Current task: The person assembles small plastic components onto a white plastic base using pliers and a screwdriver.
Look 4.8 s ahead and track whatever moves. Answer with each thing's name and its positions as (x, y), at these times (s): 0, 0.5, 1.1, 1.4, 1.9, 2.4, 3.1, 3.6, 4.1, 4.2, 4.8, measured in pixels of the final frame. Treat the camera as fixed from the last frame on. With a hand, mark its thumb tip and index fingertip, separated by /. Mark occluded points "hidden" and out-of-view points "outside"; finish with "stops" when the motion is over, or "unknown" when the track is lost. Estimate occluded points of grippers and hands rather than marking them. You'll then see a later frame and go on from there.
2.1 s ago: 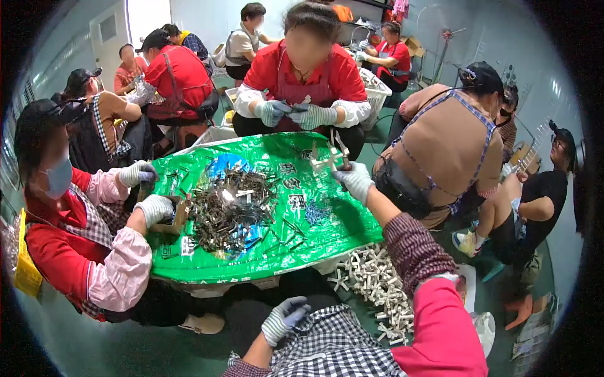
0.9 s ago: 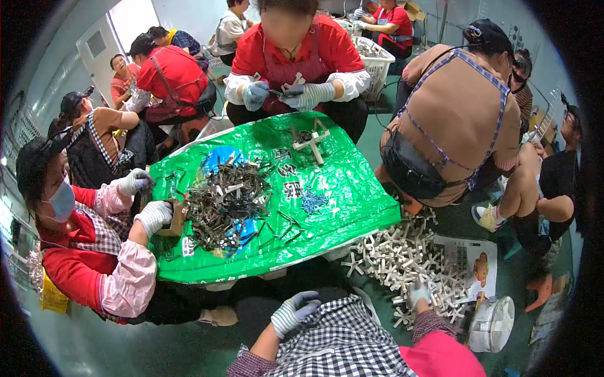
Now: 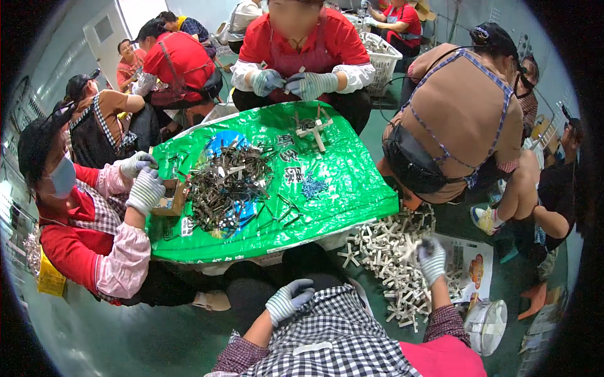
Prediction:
red-handled screwdriver: (427, 245) (348, 263) (323, 211) (301, 201) (321, 190) (307, 257) (315, 268) (315, 272) (309, 282) (308, 285) (294, 288)
white star-shaped plastic base: (412, 249) (306, 288) (283, 292) (286, 293) (288, 297) (287, 305) (296, 317) (296, 319) (297, 325) (296, 328) (291, 325)
bent metal spring clip: hidden hidden hidden hidden (317, 219) (303, 282) (311, 298) (314, 301) (309, 304) (308, 304) (303, 307)
left hand: (311, 293)/(310, 284) (285, 307)/(298, 275) (284, 287)/(290, 274) (287, 290)/(292, 275) (291, 293)/(295, 277) (293, 300)/(291, 276) (300, 308)/(303, 287) (303, 315)/(303, 292) (294, 324)/(305, 301) (289, 325)/(302, 306) (295, 305)/(297, 299)
right hand: (420, 250)/(422, 242) (332, 280)/(329, 265) (316, 225)/(321, 222) (300, 212)/(316, 204) (319, 207)/(329, 203) (298, 277)/(297, 270) (306, 294)/(307, 286) (308, 296)/(307, 290) (309, 301)/(306, 294) (308, 305)/(304, 300) (299, 303)/(293, 293)

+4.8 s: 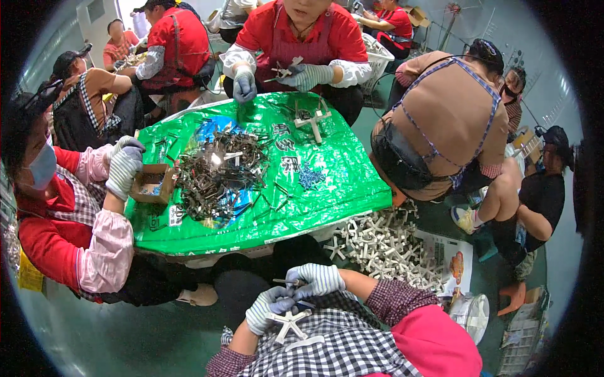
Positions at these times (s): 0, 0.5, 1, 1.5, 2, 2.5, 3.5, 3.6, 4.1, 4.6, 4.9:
red-handled screwdriver: (291, 283) (291, 283) (296, 283) (317, 270) (323, 293) (319, 295) (314, 299) (314, 299) (318, 291) (317, 293) (322, 293)
white star-shaped plastic base: (289, 321) (292, 324) (292, 327) (287, 321) (286, 328) (289, 329) stops
bent metal spring clip: (300, 303) (294, 299) (288, 296) (282, 292) (287, 300) (292, 305) (293, 305) (293, 306) (292, 301) stops
left hand: (292, 301)/(293, 294) (295, 303)/(295, 299) (293, 305)/(294, 300) (282, 298)/(284, 293) (283, 306)/(285, 300) (287, 309)/(290, 304) (290, 319)/(297, 302) (290, 319)/(298, 303) (288, 315)/(298, 302) stops
right hand: (296, 298)/(289, 288) (298, 300)/(289, 288) (297, 300)/(291, 285) (338, 280)/(324, 261) (353, 287)/(334, 280) (349, 287)/(327, 285) (343, 290)/(324, 285) (343, 289)/(322, 284) (343, 285)/(329, 274) (339, 292)/(327, 282) (340, 290)/(334, 276)

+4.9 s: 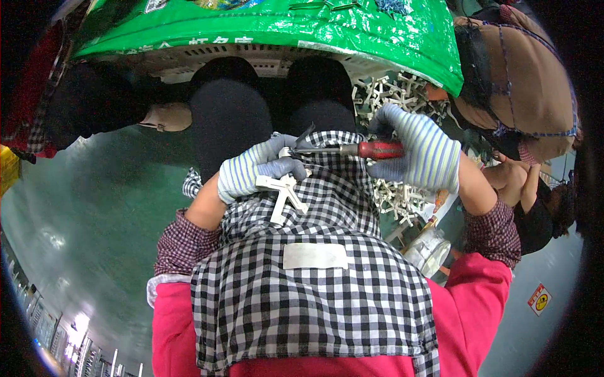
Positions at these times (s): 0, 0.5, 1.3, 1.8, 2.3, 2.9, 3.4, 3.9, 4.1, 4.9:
red-handled screwdriver: (353, 150) (348, 146) (331, 140) (329, 155) (330, 144) (379, 93) (327, 130) (488, 31) (402, 24) (386, 1)
white star-shaped plastic base: (285, 187) (283, 180) (275, 183) (274, 185) (277, 190) (273, 170) (285, 170) (254, 142) (255, 144) (272, 136)
bent metal spring clip: (300, 143) (297, 138) (284, 138) (281, 143) (286, 146) (280, 139) (274, 133) (198, 126) (198, 140) (222, 120)
left hand: (296, 164)/(305, 150) (294, 163)/(302, 148) (288, 156)/(289, 147) (286, 161)/(288, 149) (288, 165)/(289, 153) (280, 143)/(283, 129) (289, 144)/(289, 119) (247, 138)/(276, 121) (260, 139)/(274, 120) (277, 136)/(294, 117)
right hand: (379, 158)/(380, 134) (380, 158)/(366, 137) (352, 146)/(340, 133) (345, 167)/(330, 150) (359, 156)/(350, 143) (374, 120)/(381, 106) (312, 154)/(309, 146) (444, 25)/(435, 17) (390, 32)/(387, 24) (364, 16)/(362, 8)

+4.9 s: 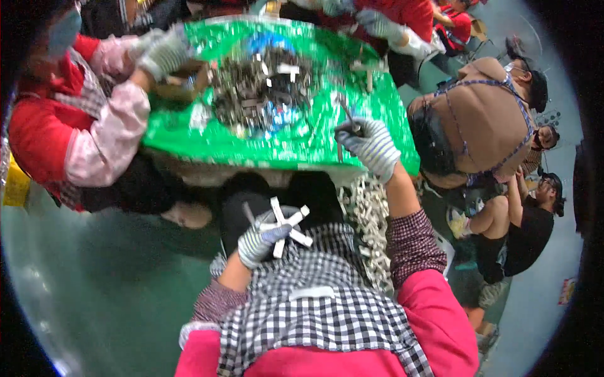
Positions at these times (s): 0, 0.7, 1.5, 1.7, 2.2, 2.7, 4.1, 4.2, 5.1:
red-handled screwdriver: (352, 123) (324, 196) (312, 204) (299, 207) (311, 216) (302, 233) (311, 216) stops
white star-shaped plastic base: (285, 227) (295, 243) (293, 247) (289, 247) (288, 256) (284, 269) (297, 261) stops
bent metal spring clip: (250, 216) (275, 234) (274, 234) (274, 234) (274, 234) hidden hidden hidden hidden
bent metal spring clip: (340, 151) (318, 228) (315, 233) (314, 234) (313, 236) hidden hidden hidden hidden
left hand: (289, 227)/(299, 214) (305, 239)/(306, 220) (301, 248)/(299, 231) (298, 247)/(295, 237) (287, 259)/(293, 241) (282, 273)/(292, 254) (302, 240)/(303, 230) (303, 240)/(303, 230) (308, 243)/(307, 231)
right hand: (339, 138)/(337, 131) (311, 221)/(307, 213) (311, 224)/(304, 213) (303, 229)/(296, 218) (309, 234)/(299, 227) (301, 249)/(293, 241) (308, 235)/(302, 225) (308, 234)/(302, 225) (309, 239)/(297, 220)

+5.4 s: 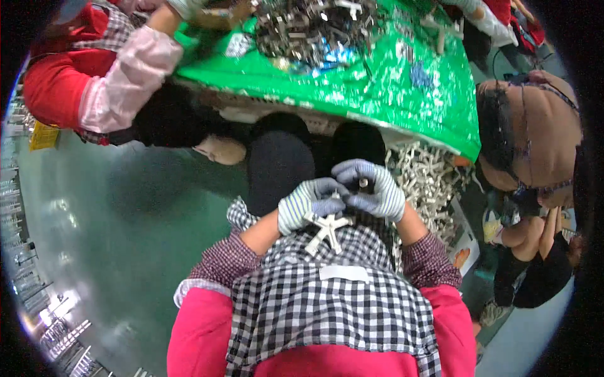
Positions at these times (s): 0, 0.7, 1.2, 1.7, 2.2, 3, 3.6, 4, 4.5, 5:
red-handled screwdriver: (363, 184) (398, 205) (383, 206) (381, 212) (377, 208) (379, 204) stops
bent metal spring clip: hidden (299, 219) (302, 212) (306, 212) (310, 213) stops
left hand: (339, 205)/(344, 193) (330, 202)/(333, 193) stops
right hand: (347, 199)/(342, 177) (403, 224)/(407, 200) (404, 221)/(394, 200) (403, 223)/(397, 208) (401, 222)/(393, 200) (405, 216)/(398, 198) (407, 219)/(403, 192) (404, 220)/(403, 186) (402, 219)/(404, 186) (404, 214)/(400, 173)

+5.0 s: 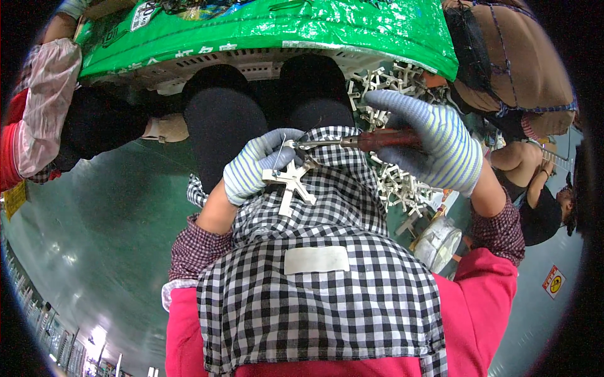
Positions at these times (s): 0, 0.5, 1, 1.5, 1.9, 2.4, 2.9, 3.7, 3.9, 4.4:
red-handled screwdriver: (361, 141) (357, 139) (357, 140) (350, 142) (350, 146) (352, 147) (341, 120) (323, 104) (327, 111) (322, 113)
white star-shaped plastic base: (292, 178) (294, 180) (297, 181) (293, 186) (295, 188) (295, 187) (298, 180) (307, 168) (306, 174) (304, 168)
bent metal spring clip: (276, 163) (278, 162) (284, 160) (279, 168) (283, 168) (284, 166) (263, 188) (260, 195) (260, 196) (258, 201)
bent metal spring clip: (304, 147) (305, 144) (306, 143) (299, 152) (301, 154) (299, 154) (277, 151) (279, 153) (276, 163) (278, 164)
left hand: (295, 150)/(302, 137) (302, 156)/(306, 140) (307, 160)/(311, 144) (304, 165)/(306, 145) (306, 168)/(310, 149) (308, 168)/(310, 149) (296, 170)/(291, 119) (293, 180)/(301, 135) (272, 172)/(302, 153) (262, 152)/(298, 142)
right hand: (390, 149)/(375, 97) (396, 152)/(379, 124) (380, 147)/(376, 124) (384, 152)/(367, 134) (377, 155)/(368, 137) (373, 154)/(371, 143) (332, 152)/(335, 136) (316, 135)/(328, 129) (313, 142)/(326, 135) (314, 143)/(321, 131)

